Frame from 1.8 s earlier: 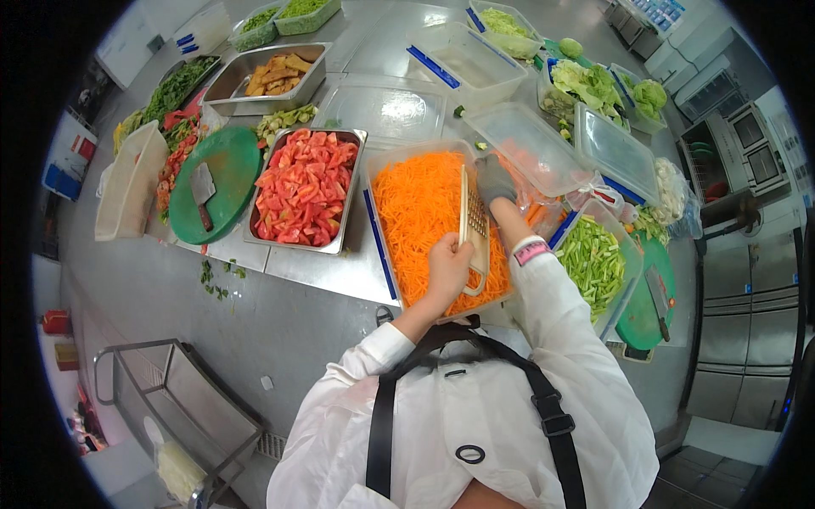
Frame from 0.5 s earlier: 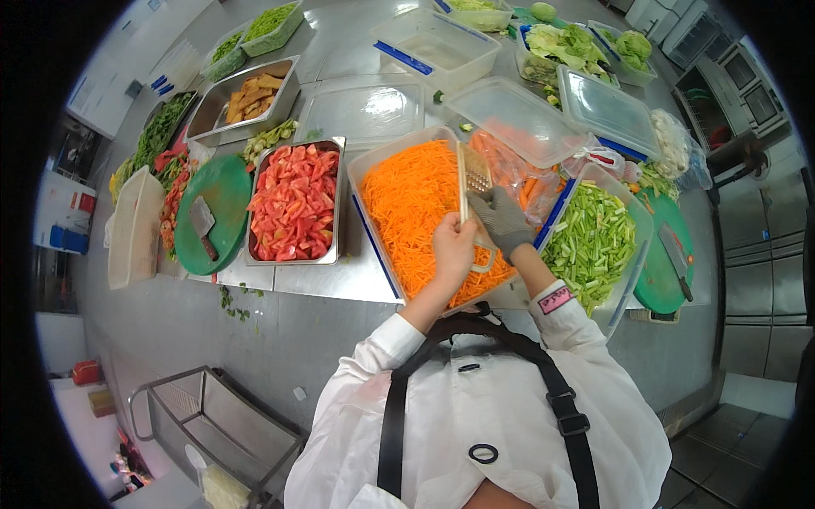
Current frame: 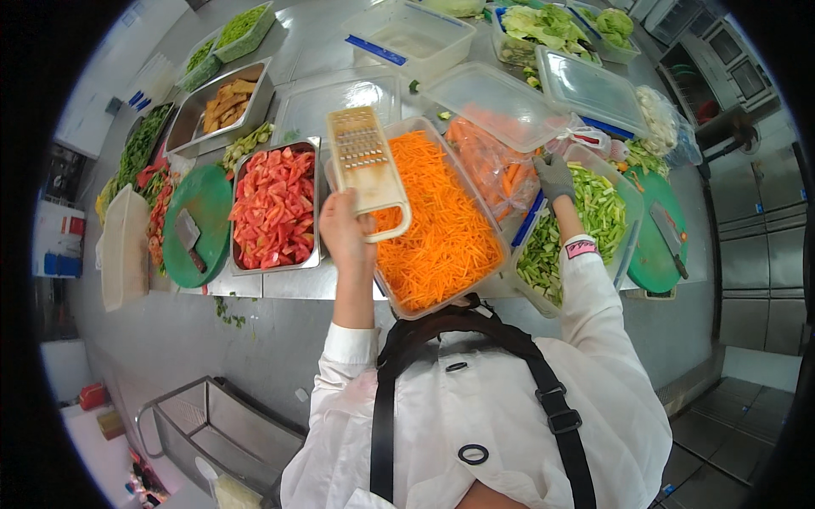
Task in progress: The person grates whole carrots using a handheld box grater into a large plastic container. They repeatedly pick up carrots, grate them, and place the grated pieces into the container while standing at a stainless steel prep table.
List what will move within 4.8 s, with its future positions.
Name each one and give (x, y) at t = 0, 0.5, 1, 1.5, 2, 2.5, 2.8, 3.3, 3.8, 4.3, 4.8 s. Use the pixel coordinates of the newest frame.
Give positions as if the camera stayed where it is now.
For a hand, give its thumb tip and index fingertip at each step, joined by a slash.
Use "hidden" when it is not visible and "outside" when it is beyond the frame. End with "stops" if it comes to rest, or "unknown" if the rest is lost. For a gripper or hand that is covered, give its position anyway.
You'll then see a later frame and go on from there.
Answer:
cream handheld grater: (367, 171) (320, 202) (335, 205) (336, 212) (327, 221) (369, 204) (357, 221) (355, 232) (338, 235) (351, 219) (349, 231)
clear plastic container lid: (495, 106) (495, 106) (495, 106) (495, 106) (495, 106) (495, 106) (495, 106) (495, 106) (500, 85) (492, 100) (492, 100)
clear plastic bag of carrots: (494, 163) (494, 163) (514, 153) (505, 155) (498, 150) (508, 157) (495, 165) (498, 157) stops
left hand: (349, 191)/(354, 195) (296, 228)/(306, 227) (307, 226)/(316, 226) (306, 233)/(315, 233) (302, 244)/(308, 245) (336, 222)/(345, 222) (327, 238)/(336, 236) (325, 251)/(335, 249) (310, 255)/(319, 255) (322, 238)/(332, 236) (322, 252)/(333, 248)
right hand: (533, 157)/(543, 163) (501, 207)/(511, 203) (478, 187)/(471, 177) (490, 174)/(486, 163) (488, 161)/(492, 149) (513, 161)/(518, 154) (498, 170)/(506, 158) (476, 176)/(476, 163) (501, 117)/(504, 107) (517, 177)/(516, 167) (518, 171)/(513, 161)

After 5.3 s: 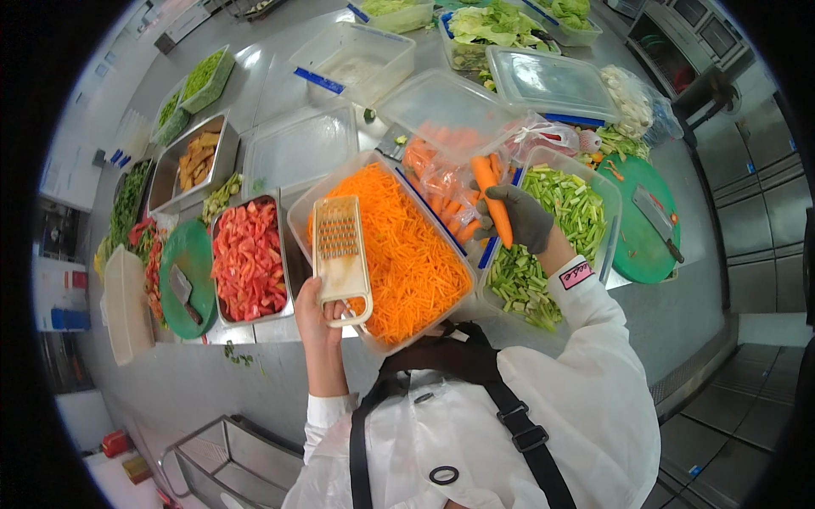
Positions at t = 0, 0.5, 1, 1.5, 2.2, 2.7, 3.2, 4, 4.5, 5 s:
cream handheld grater: (341, 257) (344, 267) (362, 253) (371, 246) (309, 259) (308, 266) (319, 239) (389, 241) (376, 240) (367, 240)
whole carrot: (492, 200) (414, 244) (366, 232) (366, 200) (390, 262) (369, 230) (344, 226) (378, 181) (384, 235) (380, 246)
left hand: (314, 280)/(322, 279) (326, 289)/(330, 292) (361, 269)/(364, 269) (368, 261)/(374, 264) (303, 273)/(309, 276) (300, 281)/(304, 284) (330, 250)/(335, 254) (385, 256)/(389, 256) (383, 260)/(387, 260) (373, 262)/(376, 262)
right hand: (492, 185)/(473, 183) (439, 277)/(422, 229) (386, 251)/(386, 222) (383, 223)/(385, 201) (401, 266)/(400, 241) (376, 231)/(378, 214) (356, 229)/(363, 215) (386, 195)/(397, 187) (390, 234)/(401, 222) (391, 251)/(404, 241)

